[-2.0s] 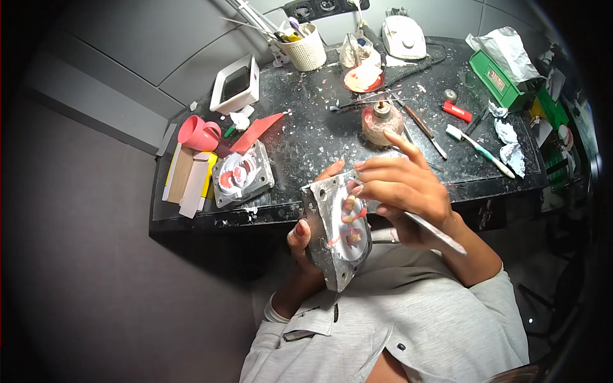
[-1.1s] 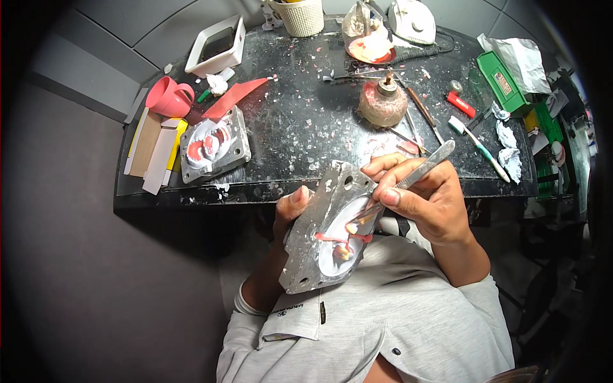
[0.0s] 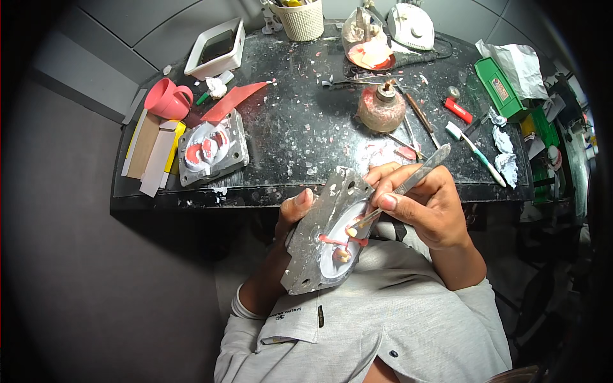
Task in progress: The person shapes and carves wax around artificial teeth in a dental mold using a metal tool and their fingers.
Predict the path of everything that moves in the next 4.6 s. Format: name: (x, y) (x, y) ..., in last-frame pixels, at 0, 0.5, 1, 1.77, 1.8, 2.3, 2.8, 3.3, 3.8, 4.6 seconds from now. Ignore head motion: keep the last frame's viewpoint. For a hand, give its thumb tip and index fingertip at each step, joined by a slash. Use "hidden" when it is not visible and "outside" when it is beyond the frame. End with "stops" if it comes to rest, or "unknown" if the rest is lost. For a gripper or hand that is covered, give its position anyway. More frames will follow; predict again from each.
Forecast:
metal dental flask with wax denture: (331, 233) (326, 228) (336, 218) (340, 222) (340, 222) (331, 231) (327, 246) (324, 247) (323, 247) (333, 224)
metal wax carving tool: (403, 187) (458, 164) (447, 219) (428, 255) (428, 254) (434, 219) (424, 199) (420, 202) (418, 201) (440, 220)
left hand: (281, 186)/(356, 191) (261, 174)/(365, 179) (345, 269)/(305, 151) (358, 279)/(308, 155) (356, 275)/(305, 154) (324, 271)/(330, 158) (299, 243)/(362, 173) (289, 248)/(367, 183) (288, 242)/(366, 185) (359, 284)/(286, 162)
right hand: (384, 201)/(380, 201) (470, 163)/(444, 170) (404, 214)/(414, 196) (373, 233)/(372, 224) (373, 233)/(372, 224) (384, 220)/(382, 217) (390, 218)/(384, 216) (386, 223)/(379, 217) (386, 224)/(379, 220) (399, 221)/(398, 203)

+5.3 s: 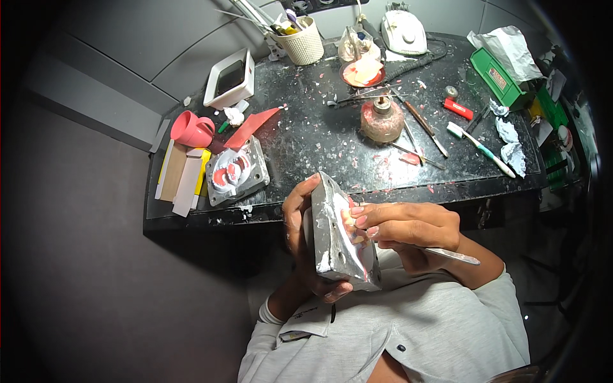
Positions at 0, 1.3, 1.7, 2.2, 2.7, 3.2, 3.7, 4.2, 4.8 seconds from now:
metal dental flask with wax denture: (341, 233) (337, 218) (330, 196) (341, 202) (260, 173) (257, 196) (260, 198) (262, 197) (313, 173)
metal wax carving tool: (424, 249) (428, 244) (423, 257) (397, 299) (423, 218) (422, 256) (426, 259) (428, 254) (445, 172)
left hand: (357, 289)/(309, 175) (390, 239)/(279, 193) (367, 188)/(252, 207) (268, 277)/(301, 108) (300, 235)/(239, 160) (198, 164)/(243, 129) (205, 143)/(265, 116) (179, 166)/(253, 116) (245, 217)/(293, 125)
right hand: (377, 235)/(373, 232) (385, 225)/(381, 214) (370, 239)/(364, 211) (318, 263)/(327, 238) (349, 186)/(341, 161) (362, 229)/(370, 214) (362, 241)/(372, 218) (369, 230)/(376, 209) (385, 168)/(383, 150)

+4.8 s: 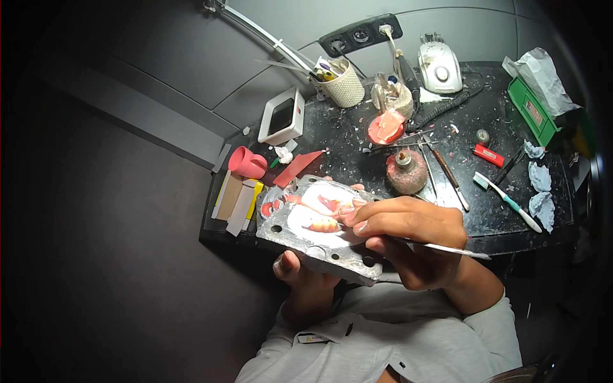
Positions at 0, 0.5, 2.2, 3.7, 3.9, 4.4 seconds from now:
metal dental flask with wax denture: (324, 227) (326, 234) (334, 240) hidden hidden hidden
metal wax carving tool: (421, 244) (422, 251) (452, 222) (405, 302) stops
left hand: (264, 255)/(316, 183) (255, 260)/(310, 183) (270, 248)/(338, 188) unknown
right hand: (365, 237)/(362, 224) (368, 238)/(363, 225) (404, 234)/(406, 216) (366, 270)/(359, 258) stops

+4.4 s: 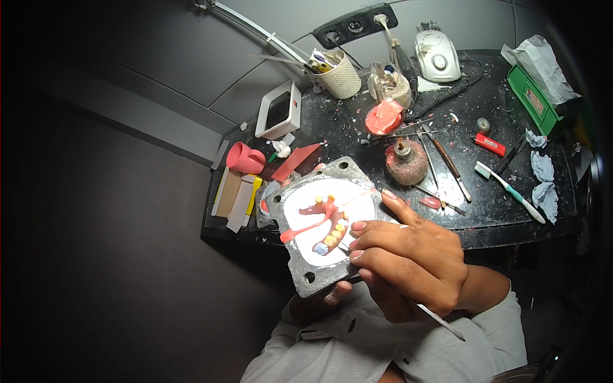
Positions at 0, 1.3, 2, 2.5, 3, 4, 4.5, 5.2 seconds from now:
metal wax carving tool: (408, 297) (432, 244) (432, 239) (467, 210) (449, 256) (410, 301) (415, 299) (426, 249)
right hand: (368, 261)/(360, 252) (371, 240)/(369, 227) (371, 234)/(371, 225) (419, 228)/(417, 201) (398, 253)/(394, 224) (369, 266)/(366, 251) (374, 264)/(370, 250) (371, 243)/(365, 234)

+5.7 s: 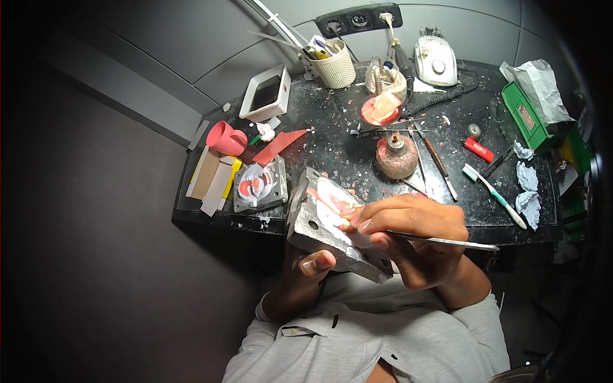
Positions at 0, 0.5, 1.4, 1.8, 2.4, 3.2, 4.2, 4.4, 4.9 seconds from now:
metal dental flask with wax denture: (335, 223) (334, 223) (337, 230) (343, 232) (339, 229) (342, 231) (353, 236) stops
metal wax carving tool: (426, 239) (428, 234) (429, 232) (473, 200) (418, 270) (424, 264) (434, 242) (433, 242) (435, 238)
left hand: (320, 255)/(333, 183) (322, 251)/(331, 181) (304, 243)/(345, 183) (290, 216)/(342, 180) (289, 206)/(336, 183) (285, 207)/(346, 185) (294, 198)/(358, 189) (300, 195)/(359, 189) (294, 194)/(362, 187)
right hand: (370, 232)/(368, 223) (370, 230)/(367, 221) (371, 230)/(368, 223) (419, 224)/(418, 212) (370, 243)/(367, 227) (376, 241)/(369, 226) (381, 234)/(378, 224) (380, 231)/(377, 221) (381, 229)/(379, 220)

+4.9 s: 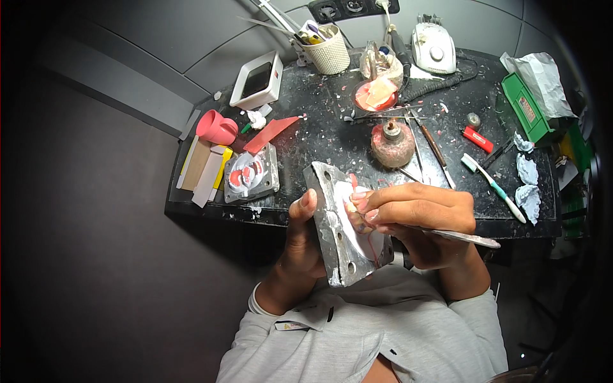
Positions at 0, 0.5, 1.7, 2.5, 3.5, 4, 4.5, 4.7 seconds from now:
metal dental flask with wax denture: (347, 224) (347, 222) (335, 223) (328, 215) (340, 218) (349, 224) stops
metal wax carving tool: (433, 232) (435, 227) (490, 208) (431, 235) (423, 245) (433, 230) (435, 228) (476, 204)
left hand: (283, 184)/(355, 176) (293, 183)/(356, 178) (259, 184)/(348, 181) (251, 193)/(334, 165) (263, 188)/(343, 171) (283, 180)/(361, 179) (289, 176)/(367, 183) (295, 175)/(365, 179)
right hand: (376, 222)/(374, 212) (377, 218)/(376, 212) (452, 245)/(441, 214) (378, 222)/(377, 203) (366, 223)/(356, 196) (380, 218)/(378, 217) (387, 208)/(382, 203) (448, 192)/(437, 173)

